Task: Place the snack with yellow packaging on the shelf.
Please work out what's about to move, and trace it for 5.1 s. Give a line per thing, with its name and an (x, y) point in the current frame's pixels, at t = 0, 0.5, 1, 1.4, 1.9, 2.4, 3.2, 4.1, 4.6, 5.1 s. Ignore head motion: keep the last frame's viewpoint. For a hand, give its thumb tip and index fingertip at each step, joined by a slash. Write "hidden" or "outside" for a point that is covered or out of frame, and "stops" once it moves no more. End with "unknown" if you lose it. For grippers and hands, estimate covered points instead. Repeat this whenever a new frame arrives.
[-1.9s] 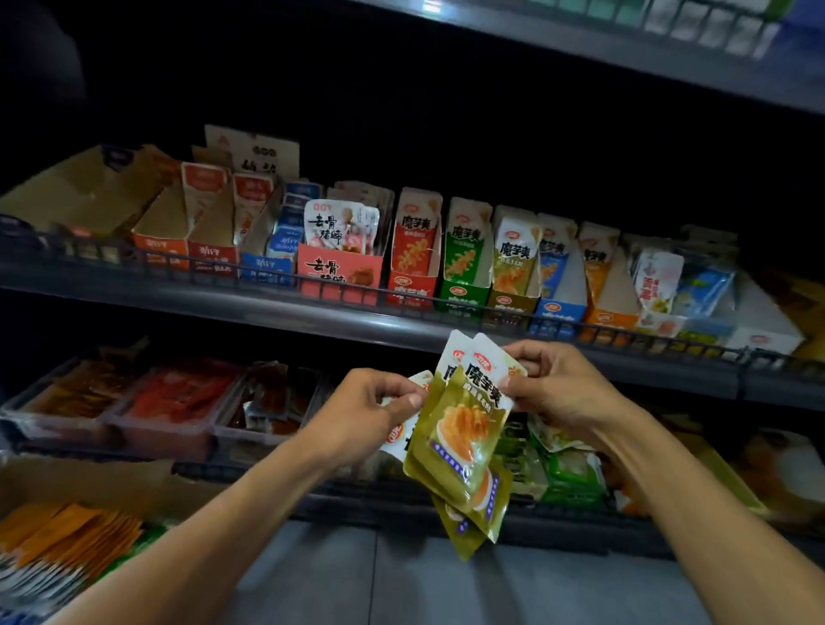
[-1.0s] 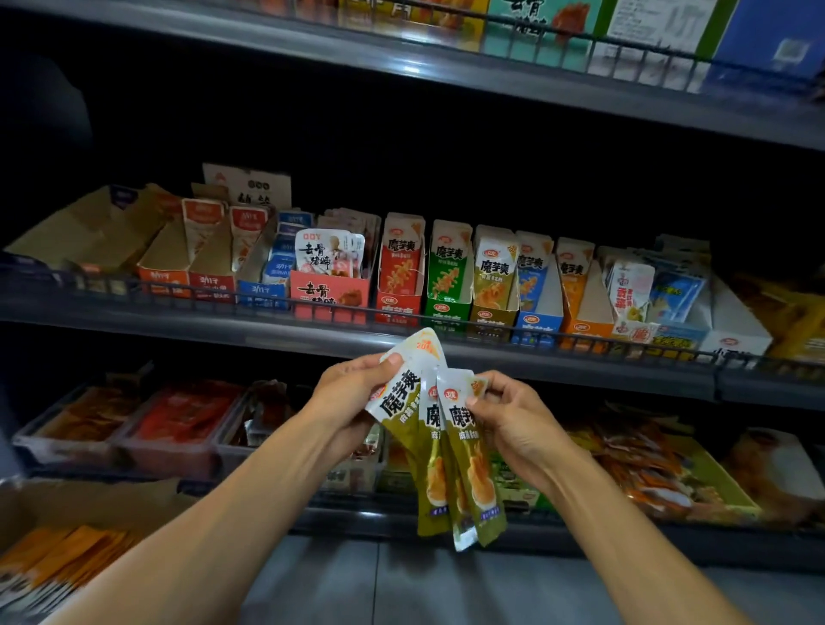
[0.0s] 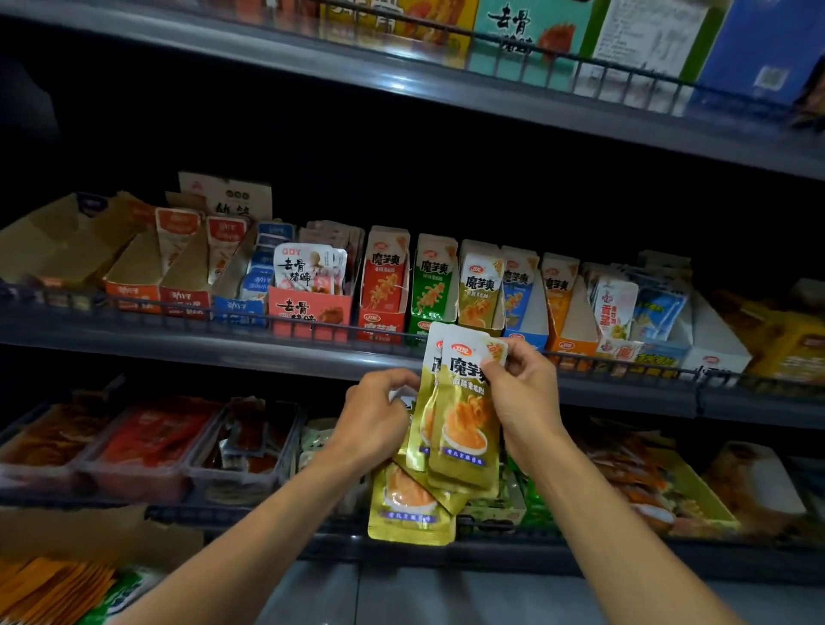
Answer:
bunch of yellow snack packets: (446, 432) (471, 423) (471, 414) (442, 379) (434, 388) (435, 387) (455, 363) (484, 349) (518, 324) (499, 284)
left hand: (387, 403)/(430, 393) (487, 361)/(472, 394) (501, 384)/(499, 382) (466, 338)/(456, 328) (468, 361)/(469, 317) (468, 359)/(471, 318) (449, 312)/(432, 318) (484, 374)/(478, 355) (506, 343)/(499, 324) (463, 335)/(470, 314)
right hand: (481, 357)/(475, 347) (508, 343)/(501, 329) (498, 351)/(505, 311) (544, 292)/(561, 264) (496, 283)/(507, 256) (481, 297)/(506, 266) (456, 367)/(466, 326) (493, 332)/(514, 294) (513, 312)/(542, 285) (496, 281)/(507, 263)

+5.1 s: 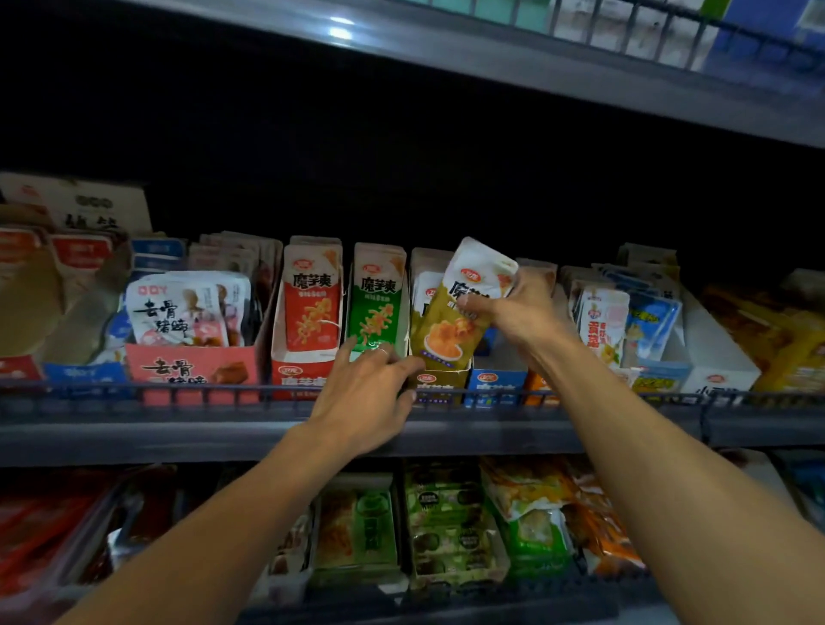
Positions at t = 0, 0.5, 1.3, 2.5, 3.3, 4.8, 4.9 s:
bunch of yellow snack packets: (462, 309) (438, 323) (436, 323) hidden hidden hidden hidden
left hand: (417, 384)/(426, 352) (422, 384)/(426, 350) (422, 384)/(428, 346) outside outside outside outside
right hand: (458, 306)/(470, 281) (434, 324)/(448, 274) (438, 352)/(448, 263) outside outside outside outside

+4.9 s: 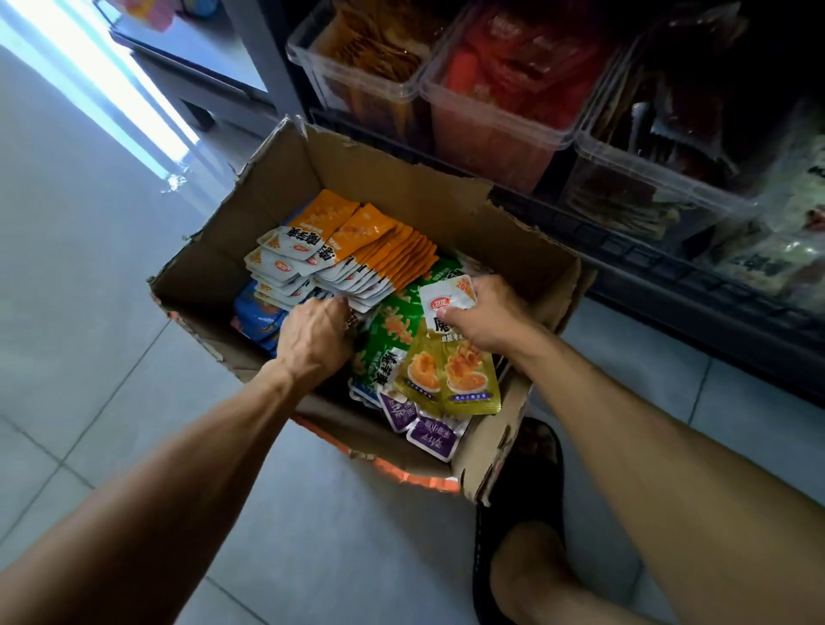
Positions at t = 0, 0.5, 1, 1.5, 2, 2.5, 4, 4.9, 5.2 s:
bunch of yellow snack packets: (451, 357) (463, 328) (506, 304) outside hidden hidden hidden hidden hidden
left hand: (354, 329)/(344, 318) (334, 258)/(340, 269) (473, 284)/(474, 268) (709, 198)/(646, 200) unknown
right hand: (435, 308)/(448, 299) (468, 259)/(452, 257) (494, 219)/(512, 260) outside unknown

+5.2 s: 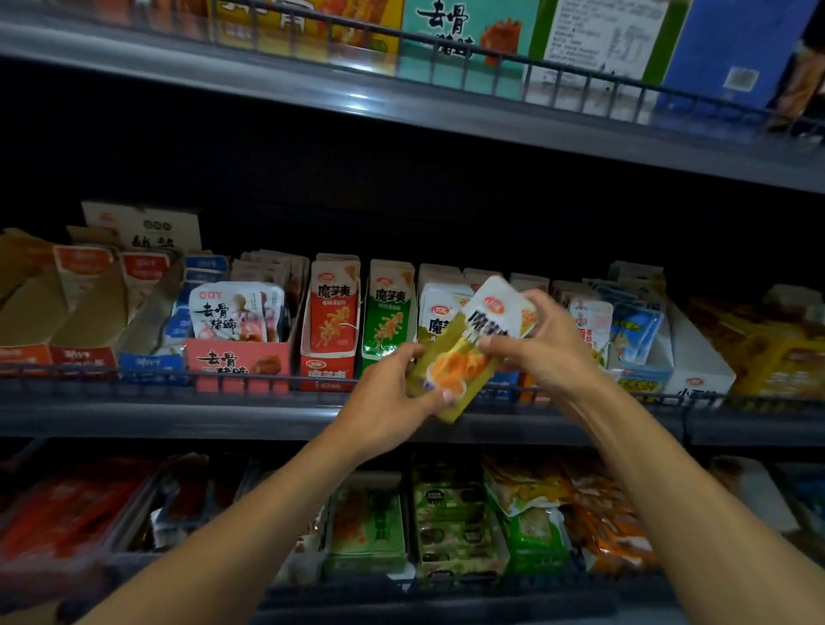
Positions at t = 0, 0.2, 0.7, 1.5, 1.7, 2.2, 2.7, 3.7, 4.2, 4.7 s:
bunch of yellow snack packets: (470, 348) (493, 298) (443, 328) stops
left hand: (451, 391)/(436, 353) (430, 359)/(428, 334) (425, 380)/(435, 352) (402, 384)/(402, 359) (317, 430)/(318, 405) outside outside outside outside outside
right hand: (479, 343)/(497, 312) (499, 294)/(525, 270) (444, 338)/(449, 290) (421, 323)/(440, 286) (327, 378)/(343, 342) outside outside outside outside outside

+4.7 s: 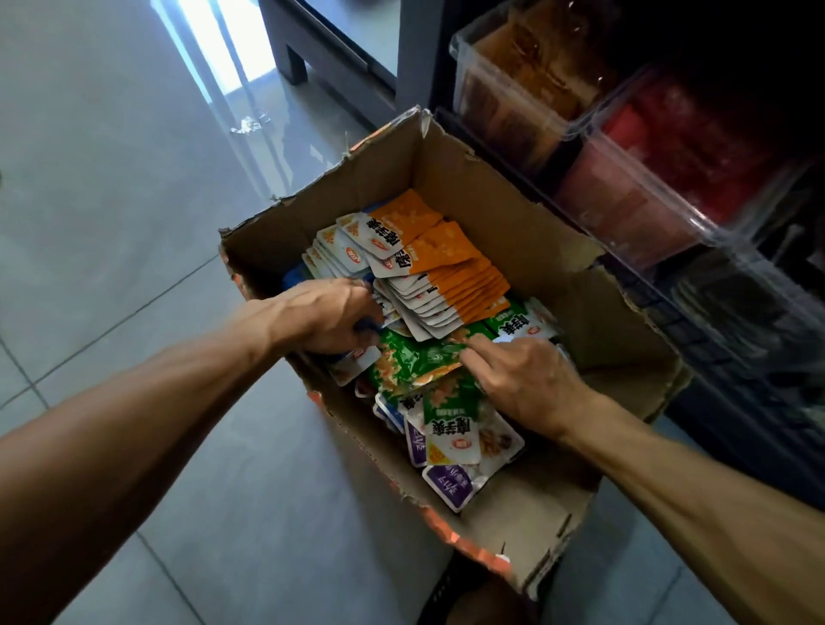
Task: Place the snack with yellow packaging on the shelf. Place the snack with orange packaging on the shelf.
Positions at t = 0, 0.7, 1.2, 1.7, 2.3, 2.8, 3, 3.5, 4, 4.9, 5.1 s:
yellow snack packet: (423, 374) (602, 343) outside hidden hidden hidden hidden hidden hidden hidden hidden
left hand: (375, 335)/(385, 328) (581, 360)/(558, 347) outside unknown
right hand: (474, 356)/(476, 365) (689, 334)/(739, 262) unknown

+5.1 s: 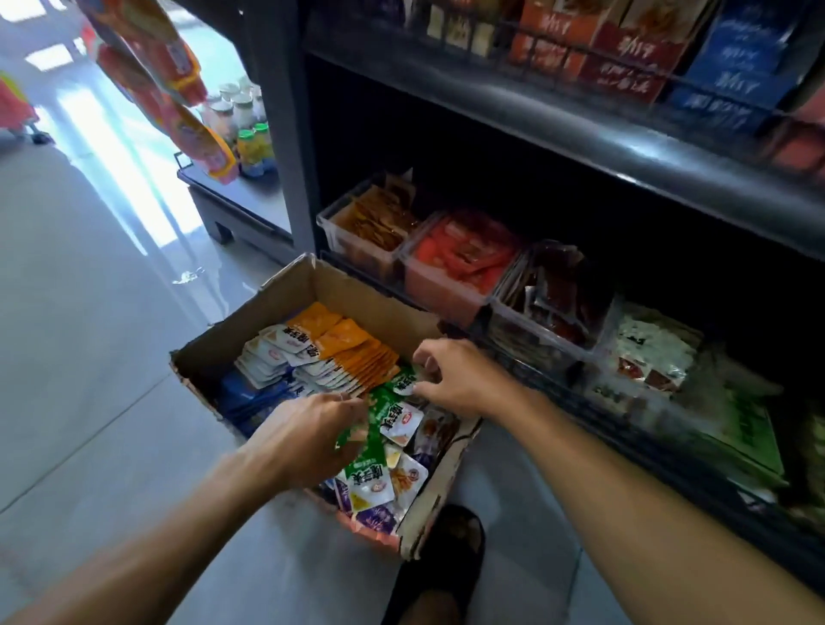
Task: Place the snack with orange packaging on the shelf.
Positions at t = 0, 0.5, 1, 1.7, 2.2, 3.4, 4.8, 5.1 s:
bunch of orange snack packets: (340, 354) (336, 343) (328, 350) (355, 348) (376, 344) outside hidden hidden
left hand: (365, 438)/(372, 422) (324, 377)/(324, 341) (317, 351)/(317, 345) (343, 364)/(327, 338) (337, 359)/(333, 345) outside unknown
right hand: (412, 385)/(412, 360) (353, 357)/(354, 342) (342, 361)/(338, 326) (407, 342)/(410, 345) (417, 347)/(427, 355) outside unknown

